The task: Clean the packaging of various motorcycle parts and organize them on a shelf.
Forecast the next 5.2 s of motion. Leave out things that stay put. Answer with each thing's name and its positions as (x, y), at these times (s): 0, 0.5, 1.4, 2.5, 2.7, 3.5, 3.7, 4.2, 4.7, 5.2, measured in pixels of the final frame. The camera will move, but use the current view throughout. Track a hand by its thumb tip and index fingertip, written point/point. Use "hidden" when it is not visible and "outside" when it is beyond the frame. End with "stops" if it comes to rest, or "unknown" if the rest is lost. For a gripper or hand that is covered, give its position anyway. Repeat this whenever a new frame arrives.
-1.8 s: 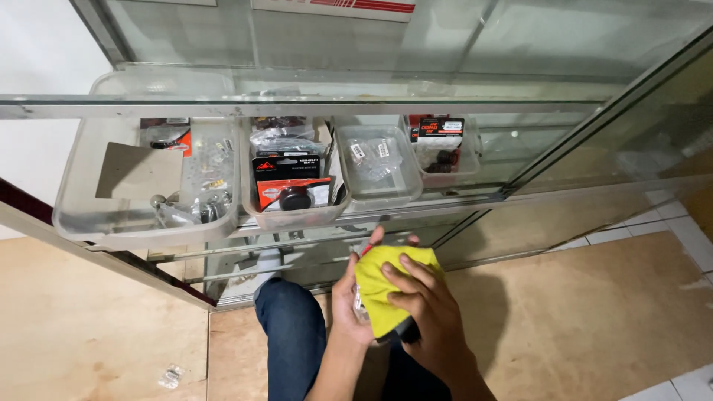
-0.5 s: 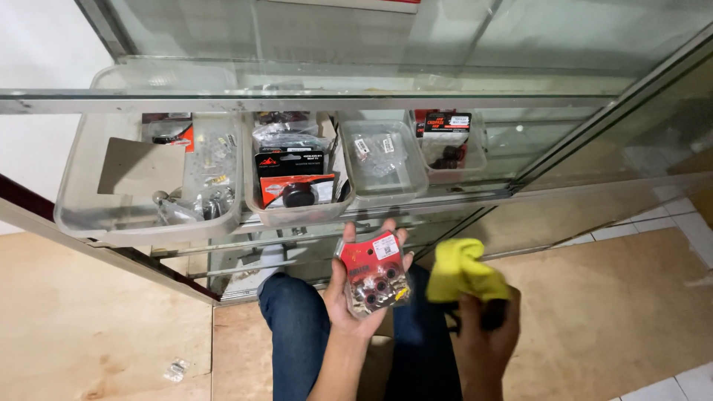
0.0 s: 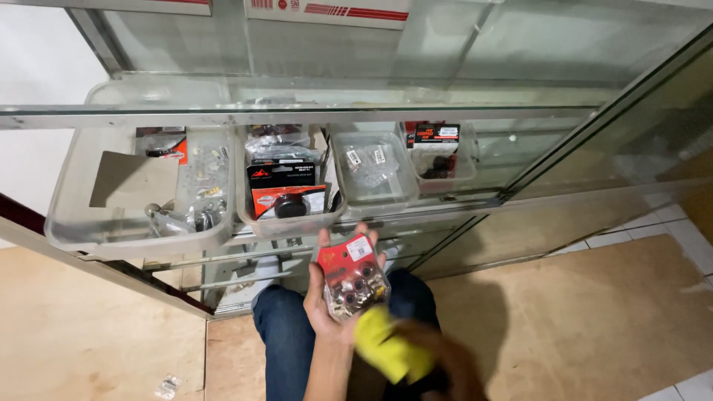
red blister pack of metal parts: (352, 277) (371, 277) (376, 284) (366, 272) (360, 270) (376, 275) (378, 276) (395, 286) (398, 291) (402, 296)
yellow and black cleaning cloth: (394, 350) (379, 284) (430, 304) (393, 330) (368, 359) (384, 350) (437, 326) (368, 366) (413, 294) (409, 281)
left hand: (308, 265)/(324, 228) (339, 257)/(361, 228) (357, 276)/(372, 238) (349, 280)/(346, 239) (336, 271)/(339, 233) (339, 262)/(353, 236) (340, 262)/(361, 235) (349, 265)/(381, 243) (369, 261)/(402, 240) (350, 265)/(416, 252)
right hand: (422, 361)/(417, 324) (393, 321)/(377, 290) (433, 313)/(442, 293) (400, 341)/(408, 317) (385, 373)/(383, 343) (405, 377)/(404, 341) (433, 346)/(439, 322) (403, 390)/(398, 378) (411, 326)/(401, 306) (411, 306)/(402, 290)

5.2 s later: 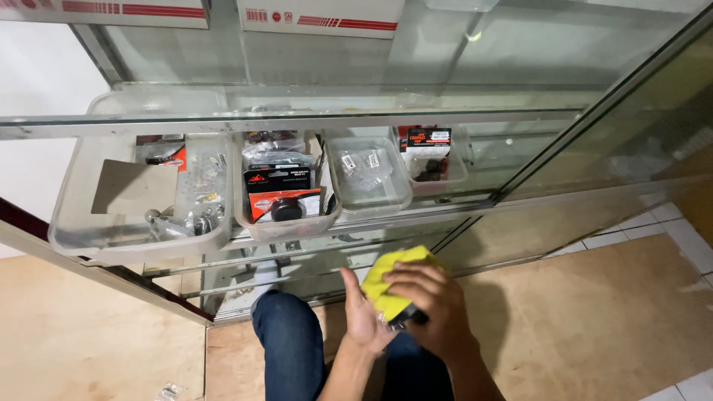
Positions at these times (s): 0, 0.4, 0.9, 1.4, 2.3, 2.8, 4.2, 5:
red blister pack of metal parts: (394, 299) (409, 308) (418, 310) (401, 313) (368, 265) (367, 265) (378, 270) (366, 268)
yellow and black cleaning cloth: (399, 283) (427, 282) (450, 272) (448, 278) (449, 289) (383, 343) (371, 325) (391, 316)
left hand: (343, 269)/(407, 255) (415, 333)/(425, 298) (409, 345)/(428, 300) (396, 335)/(413, 284) (367, 274)/(363, 236) (330, 259)/(345, 228) (336, 262)/(367, 232) (338, 259)/(362, 232)
right hand: (402, 307)/(392, 291) (445, 300)/(430, 272) (457, 290)/(448, 267) (452, 301)/(448, 290) (442, 309)/(445, 289) (402, 352)/(399, 332) (378, 355)/(366, 331) (398, 342)/(395, 327)

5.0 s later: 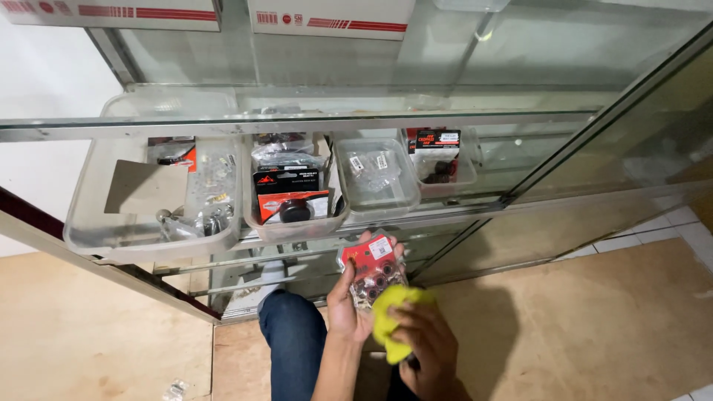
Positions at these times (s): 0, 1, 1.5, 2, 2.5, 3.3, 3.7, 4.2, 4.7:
red blister pack of metal parts: (374, 271) (384, 282) (383, 280) (376, 289) (381, 292) (380, 290) (366, 288) (365, 287) (373, 286)
yellow and black cleaning cloth: (399, 320) (413, 367) (390, 358) (390, 287) (417, 300) (384, 312) (390, 301) (424, 293) (366, 379)
left hand: (346, 262)/(370, 234) (372, 285)/(371, 251) (379, 278)/(363, 233) (348, 260)/(393, 241) (335, 269)/(393, 243) (356, 276)/(392, 244) (337, 277)/(365, 242) (338, 276)/(355, 238) (332, 272)/(364, 237)
right hand: (407, 346)/(403, 331) (432, 345)/(418, 300) (404, 338)/(415, 307) (385, 325)/(398, 273) (420, 334)/(415, 299) (389, 318)/(388, 298) (401, 318)/(396, 279) (428, 310)/(424, 281) (382, 389)/(362, 326)

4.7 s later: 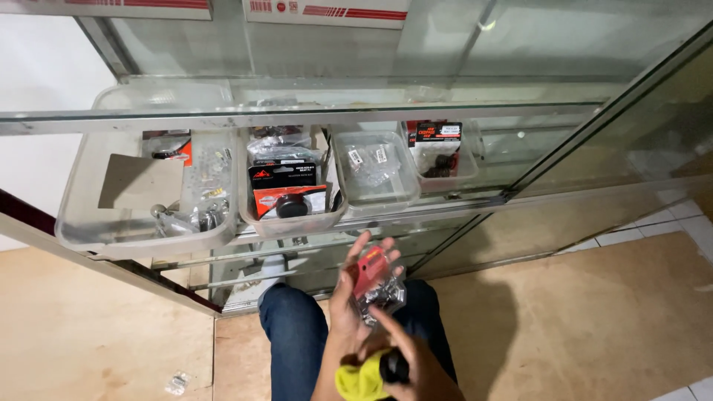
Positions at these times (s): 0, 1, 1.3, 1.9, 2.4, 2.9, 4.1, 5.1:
red blister pack of metal parts: (377, 283) (386, 273) (386, 277) (376, 271) (379, 276) (380, 278) (395, 308) (364, 272)
yellow and black cleaning cloth: (370, 376) (447, 328) (456, 297) (456, 308) (410, 353) (419, 339) (450, 311) (417, 312)
left hand: (334, 270)/(367, 233) (385, 270)/(396, 239) (390, 275)/(385, 233) (375, 271)/(365, 230) (379, 278)/(360, 233) (377, 278)/(351, 235) (408, 316)/(405, 303) (365, 274)/(354, 260)
right hand: (386, 387)/(365, 324) (467, 310)/(438, 294) (453, 310)/(473, 292) (437, 324)/(448, 302) (414, 357)/(419, 332) (417, 343)/(424, 321) (455, 316)/(455, 288) (410, 330)/(420, 307)

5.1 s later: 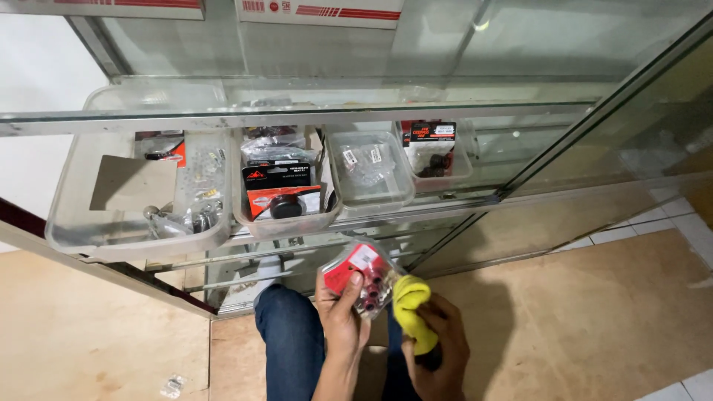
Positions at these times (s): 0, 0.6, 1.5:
red blister pack of metal parts: (362, 276) (366, 266) (463, 153)
yellow and black cleaning cloth: (416, 316) (389, 316) (352, 312)
left hand: (363, 278)/(352, 264) (347, 273)/(342, 272) (455, 148)/(445, 134)
right hand: (408, 334)/(419, 311) (389, 330)/(389, 313) (354, 318)/(356, 303)

